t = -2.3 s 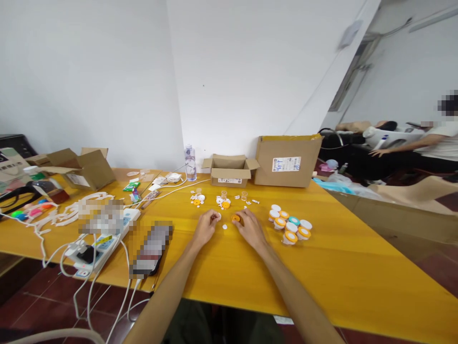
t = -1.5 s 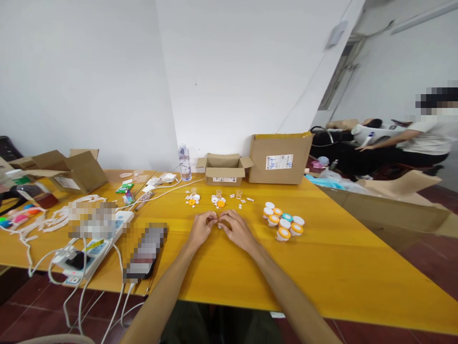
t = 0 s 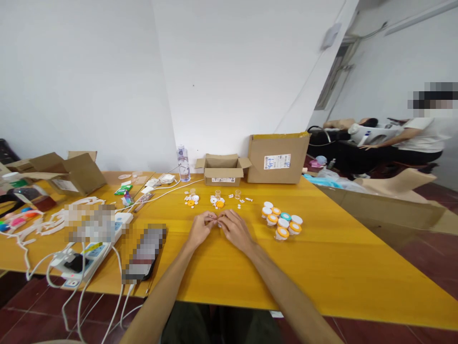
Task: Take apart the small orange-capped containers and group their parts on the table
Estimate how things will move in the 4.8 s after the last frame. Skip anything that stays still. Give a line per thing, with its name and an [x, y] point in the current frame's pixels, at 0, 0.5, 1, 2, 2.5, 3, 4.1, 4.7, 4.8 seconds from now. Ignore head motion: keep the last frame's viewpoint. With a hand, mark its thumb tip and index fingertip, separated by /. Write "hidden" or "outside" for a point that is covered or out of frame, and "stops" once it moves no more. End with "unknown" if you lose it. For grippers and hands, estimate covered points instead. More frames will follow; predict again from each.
left hand: [217, 222]/[217, 220] [216, 224]/[217, 217] [229, 228]/[229, 213] [245, 210]/[238, 194] [247, 203]/[243, 191] [247, 194]/[245, 190] [243, 193]/[242, 188] [238, 188]/[239, 184] [238, 187]/[239, 185]
right hand: [220, 222]/[215, 226] [233, 213]/[228, 217] [240, 211]/[235, 212] [258, 198]/[247, 197] [261, 197]/[250, 197] [260, 197]/[251, 194] [253, 199]/[246, 197] [245, 233]/[243, 221] [251, 239]/[249, 225]

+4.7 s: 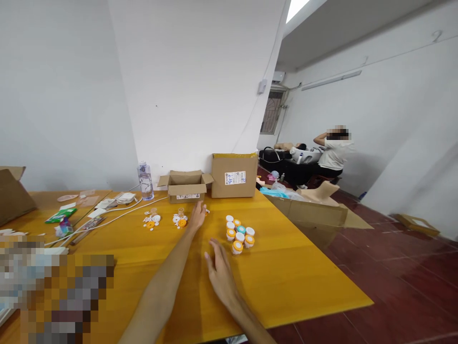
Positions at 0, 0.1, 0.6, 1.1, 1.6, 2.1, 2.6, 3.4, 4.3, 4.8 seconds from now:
small orange-capped container: [237, 247] [237, 247] [234, 251] [227, 256] [202, 245] [183, 238] [159, 231] [162, 231] [179, 235] [178, 235]
clear plastic cup: hidden hidden hidden hidden hidden hidden [162, 234] [165, 234] [182, 237] [183, 237]
left hand: [204, 206]/[204, 202] [203, 205]/[205, 202] [199, 214]/[203, 208] [201, 231]/[209, 217] [202, 244]/[208, 239] [185, 236]/[189, 236] [157, 224]/[163, 228] [160, 220]/[166, 230] [179, 228]/[181, 235] [177, 225]/[176, 237]
right hand: [208, 253]/[206, 241] [213, 259]/[210, 245] [232, 261]/[229, 246] [227, 262]/[221, 254] [202, 253]/[201, 242] [181, 245]/[182, 240] [181, 241]/[187, 221] [167, 217]/[177, 205] [179, 237]/[177, 235] [179, 236]/[178, 238]

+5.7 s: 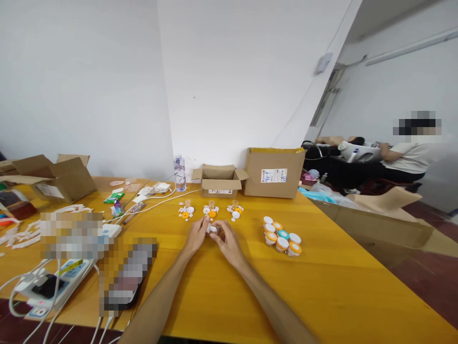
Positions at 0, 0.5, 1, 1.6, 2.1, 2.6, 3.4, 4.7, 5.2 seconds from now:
small orange-capped container: [212, 228] [211, 228] [212, 228] [211, 228] [206, 222] [203, 221] [209, 224] [213, 230] [212, 229]
clear plastic cup: [220, 231] [219, 231] [220, 231] [219, 231] [225, 228] [223, 233] hidden [255, 214] [254, 211]
white plastic insert: hidden hidden hidden hidden [212, 223] [208, 222] [215, 225] [220, 231] [219, 230]
left hand: [210, 216]/[209, 229] [211, 217]/[208, 229] [210, 216]/[209, 230] [210, 216]/[209, 229] [208, 215]/[206, 226] [208, 215]/[207, 218] [212, 219]/[210, 225] [219, 229]/[216, 230] [219, 229]/[215, 230]
right hand: [210, 233]/[210, 228] [210, 232]/[210, 230] [211, 232]/[210, 230] [210, 234]/[210, 229] [219, 230]/[221, 230] [220, 238]/[220, 235] [247, 232]/[242, 224] [252, 213]/[255, 206] [255, 210]/[258, 205]

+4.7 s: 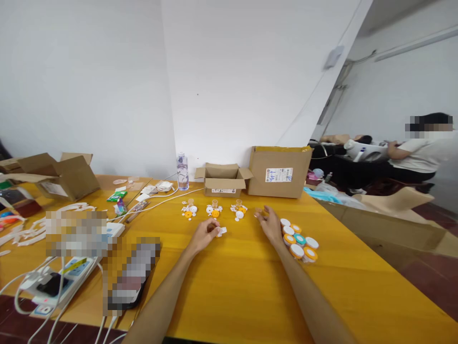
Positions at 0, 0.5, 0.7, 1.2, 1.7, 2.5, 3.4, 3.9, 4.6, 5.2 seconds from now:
left hand: [223, 229]/[219, 230] [223, 228]/[218, 229] [224, 230]/[219, 229] [225, 238]/[222, 231] [226, 239]/[221, 234] [222, 239]/[221, 233] [219, 233]/[220, 230] [227, 235]/[223, 231] [224, 227]/[219, 224] [226, 229]/[217, 227]
right hand: [256, 213]/[259, 206] [259, 210]/[263, 205] [245, 216]/[245, 214] [221, 232]/[221, 233] [219, 230]/[219, 232] [226, 225]/[227, 223] [223, 230]/[224, 224] [223, 228]/[224, 227] [220, 231]/[221, 231] [224, 229]/[223, 227]

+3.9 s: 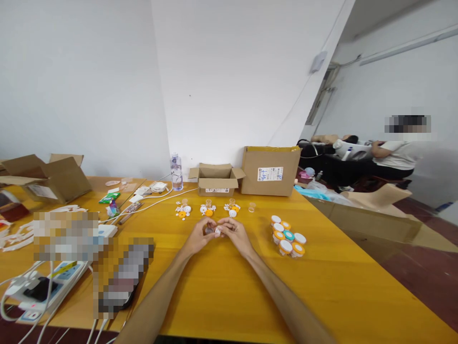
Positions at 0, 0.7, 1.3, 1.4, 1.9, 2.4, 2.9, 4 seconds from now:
right hand: [216, 227]/[217, 226] [213, 230]/[214, 230] [217, 228]/[216, 226] [217, 227]/[216, 228] [218, 225]/[220, 235] [221, 224]/[223, 238] [225, 220]/[226, 236] [217, 228]/[214, 229]

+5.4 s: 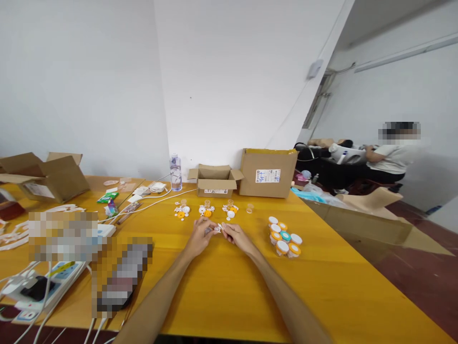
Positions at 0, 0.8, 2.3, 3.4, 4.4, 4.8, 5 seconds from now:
small orange-capped container: [209, 230] [209, 231] [213, 226] [207, 243] stops
left hand: [216, 230]/[219, 230] [214, 236]/[217, 228] [218, 230]/[217, 223] [211, 225]/[211, 224] [209, 223]/[213, 225] stops
right hand: [220, 223]/[225, 238] [225, 227]/[226, 232] [219, 227]/[216, 223] [206, 249]/[206, 247] [217, 234]/[213, 237] [208, 243]/[205, 247] [209, 243]/[205, 247]

